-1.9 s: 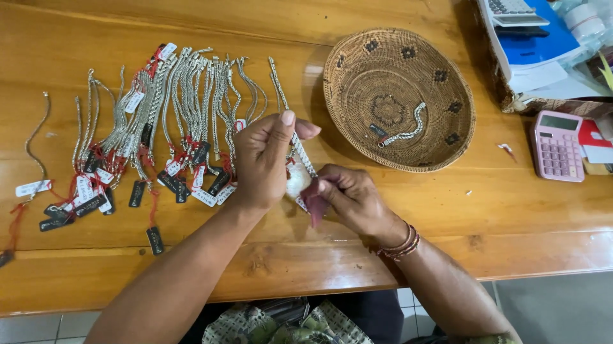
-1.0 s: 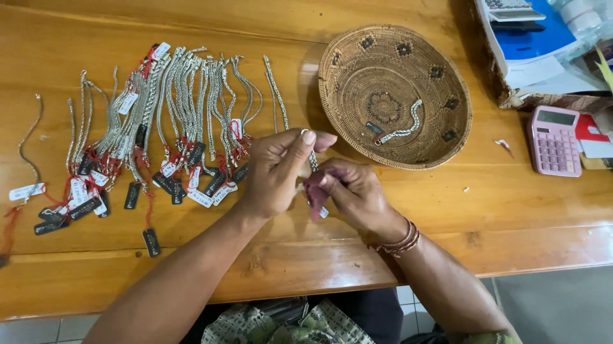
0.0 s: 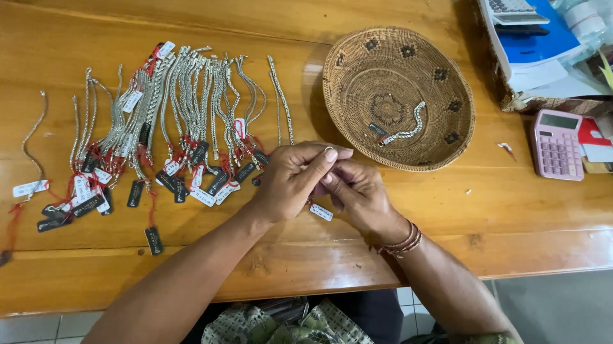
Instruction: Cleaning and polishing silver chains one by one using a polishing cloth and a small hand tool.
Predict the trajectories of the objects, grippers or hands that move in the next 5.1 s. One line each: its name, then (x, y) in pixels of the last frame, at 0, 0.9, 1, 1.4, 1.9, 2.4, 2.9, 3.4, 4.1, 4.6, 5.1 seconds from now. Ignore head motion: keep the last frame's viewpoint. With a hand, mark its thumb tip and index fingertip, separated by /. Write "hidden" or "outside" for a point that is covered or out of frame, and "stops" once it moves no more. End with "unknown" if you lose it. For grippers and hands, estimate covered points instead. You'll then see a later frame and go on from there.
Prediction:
maroon polishing cloth: (320, 189) (319, 178) (316, 177) (307, 179) (309, 174) (463, 108) (421, 109) (518, 89) (366, 187) (326, 147) (323, 165)
silver chain bracelet with tags: (314, 150) (300, 125) (300, 124) (293, 120) (292, 131) (284, 105) stops
silver chain bracelet with tags: (413, 132) (413, 132) (413, 132) (413, 132) (413, 132) (413, 132) (401, 131) (460, 78) (311, 154) hidden hidden
left hand: (334, 151)/(346, 150) (281, 62)/(290, 79) (284, 72)/(277, 88) (288, 69)/(287, 75) (302, 104)/(284, 72) (300, 158)/(297, 125) (305, 190)/(303, 170) (347, 148)/(351, 90) (307, 168)/(317, 173) (328, 166)/(335, 174) (325, 161)/(331, 173)
right hand: (321, 172)/(320, 187) (314, 176)/(306, 166) (317, 172)/(306, 159) (302, 165)/(297, 158) (323, 172)/(309, 156) (470, 110)/(451, 108) (429, 113)/(423, 113) (495, 92)/(501, 82) (368, 179)/(353, 156) (334, 131)/(325, 147) (325, 145)/(319, 152)

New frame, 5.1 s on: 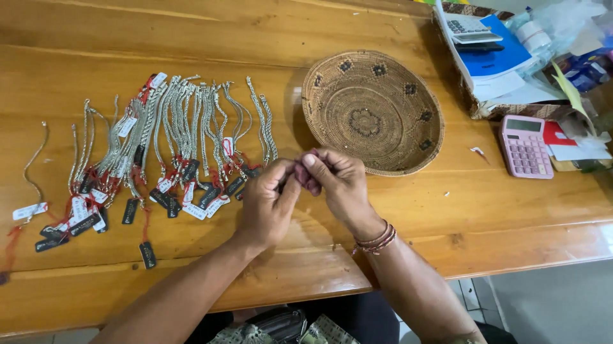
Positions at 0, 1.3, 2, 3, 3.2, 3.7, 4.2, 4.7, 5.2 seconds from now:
maroon polishing cloth: (306, 174) (306, 168) (304, 174) (293, 182) (295, 182) (296, 190) (288, 192) (293, 192) (279, 196)
silver chain bracelet with tags: hidden (298, 157) (291, 196) (273, 184) (280, 193) (282, 179) (283, 166) (282, 162) (273, 167)
left hand: (305, 168)/(312, 179) (290, 164)/(301, 150) (293, 162)/(294, 164) (270, 148)/(273, 153) (281, 155)/(283, 161) (285, 158)/(285, 164) (277, 154)/(281, 159) (280, 152)/(282, 158) (256, 138)/(257, 146)
right hand: (307, 156)/(302, 162) (301, 161)/(300, 168) (282, 173)/(282, 188) (286, 185)/(281, 167) (282, 176)/(295, 167) (291, 170)/(288, 186) (281, 177)/(277, 186) (290, 168)/(291, 190) (280, 190)/(270, 187)

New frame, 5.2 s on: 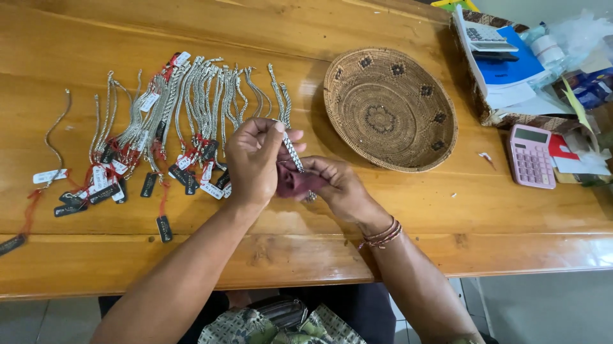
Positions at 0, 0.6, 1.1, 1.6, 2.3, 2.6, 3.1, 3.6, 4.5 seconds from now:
maroon polishing cloth: (298, 183) (297, 176) (300, 167) (302, 176) (288, 173) (291, 174) (290, 180) (297, 171) (294, 190)
silver chain bracelet with tags: (293, 154) (290, 151) (282, 142) (285, 143) (277, 141) (280, 143) (284, 148) (291, 140) (279, 142)
left hand: (283, 123)/(283, 131) (276, 120)/(276, 125) (265, 112)/(268, 115) (270, 117)/(273, 120) (255, 111)/(259, 115) (260, 111)/(264, 115) (278, 120)/(278, 115) (290, 114)/(292, 104) (260, 108)/(262, 101)
right hand: (300, 176)/(290, 173) (304, 186)/(294, 180) (304, 163)/(291, 163) (307, 165)/(304, 176) (300, 172)/(288, 170) (298, 167)/(294, 170) (297, 174)/(293, 168) (300, 171)/(296, 177) (288, 182)/(281, 181)

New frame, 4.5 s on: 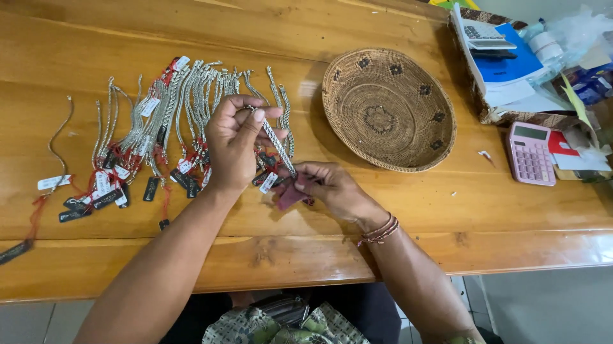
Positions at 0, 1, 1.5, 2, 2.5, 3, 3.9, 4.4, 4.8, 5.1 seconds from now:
maroon polishing cloth: (293, 192) (283, 179) (289, 181) (304, 190) (296, 197) (297, 196) (299, 185) (303, 193) (313, 188) (314, 179)
silver chain bracelet with tags: (278, 145) (275, 140) (285, 146) (291, 149) (286, 150) (280, 148) (295, 150) (302, 147) (308, 157) (308, 155)
left hand: (259, 112)/(261, 105) (260, 113)/(261, 109) (272, 121)/(274, 115) (284, 128)/(285, 123) (275, 123)/(276, 118) (269, 119)/(271, 98) (294, 136)/(310, 119) (306, 149)/(324, 133) (308, 150)/(328, 136) (296, 141)/(296, 166)
right hand: (287, 184)/(281, 184) (298, 174)/(303, 186) (297, 167)/(295, 178) (302, 167)/(301, 188) (297, 168)/(292, 177) (288, 184)/(286, 176) (302, 162)/(310, 145) (305, 164)/(301, 175) (315, 154)/(308, 179) (316, 147)/(304, 170)

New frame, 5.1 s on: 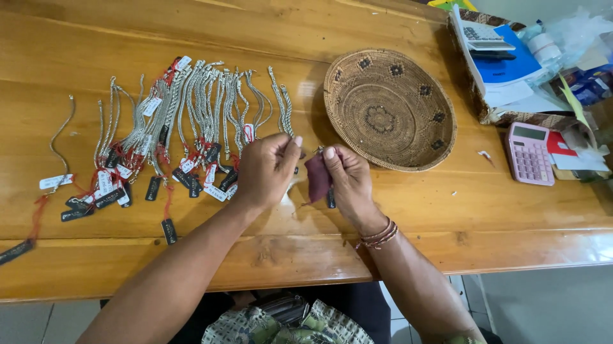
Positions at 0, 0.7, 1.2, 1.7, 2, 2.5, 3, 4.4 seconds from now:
maroon polishing cloth: (317, 178) (307, 175) (307, 169) (303, 178) (301, 177) (314, 187) (302, 194) (302, 176)
silver chain bracelet with tags: (310, 154) (318, 188) (320, 190) (301, 156) (296, 153) (304, 156) (297, 156) (299, 151)
left hand: (299, 140)/(299, 164) (309, 141)/(313, 174) (309, 143)/(316, 171) (296, 131)/(308, 150) (289, 128)/(304, 136) (302, 141)/(308, 133) (293, 135)/(298, 131) (294, 131)/(299, 126)
right hand: (318, 145)/(307, 168) (310, 158)/(306, 166) (305, 161)/(309, 177) (305, 163)/(307, 178) (303, 171)/(296, 160) (299, 168)/(297, 166) (310, 172)/(294, 155) (304, 164)/(303, 180)

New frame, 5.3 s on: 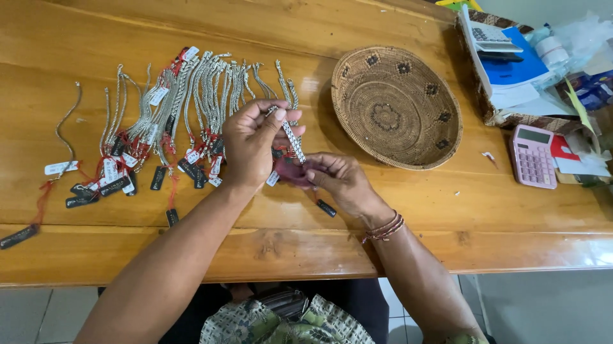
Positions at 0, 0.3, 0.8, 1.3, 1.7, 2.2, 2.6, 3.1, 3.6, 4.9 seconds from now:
maroon polishing cloth: (296, 172) (307, 181) (298, 179) (296, 184) (294, 196) (295, 187) (302, 191) (311, 182) (297, 170) (304, 179)
silver chain bracelet with tags: (293, 140) (294, 139) (289, 139) (287, 140) (284, 139) (280, 138) (274, 149) (281, 140) stops
left hand: (282, 112)/(288, 105) (284, 112)/(289, 106) (272, 106)/(278, 100) (269, 105)/(276, 97) (262, 100)/(269, 93) (252, 95)/(259, 87) (266, 103)/(274, 101) (263, 102)/(271, 98) stops
right hand: (305, 173)/(299, 165) (312, 158)/(307, 165) (306, 168)/(301, 169) (306, 171)/(299, 169) (305, 175)/(296, 167) (310, 178)/(295, 162) (310, 164)/(302, 161) (305, 165)/(303, 174) (298, 167)/(295, 173) (307, 173)/(299, 171)

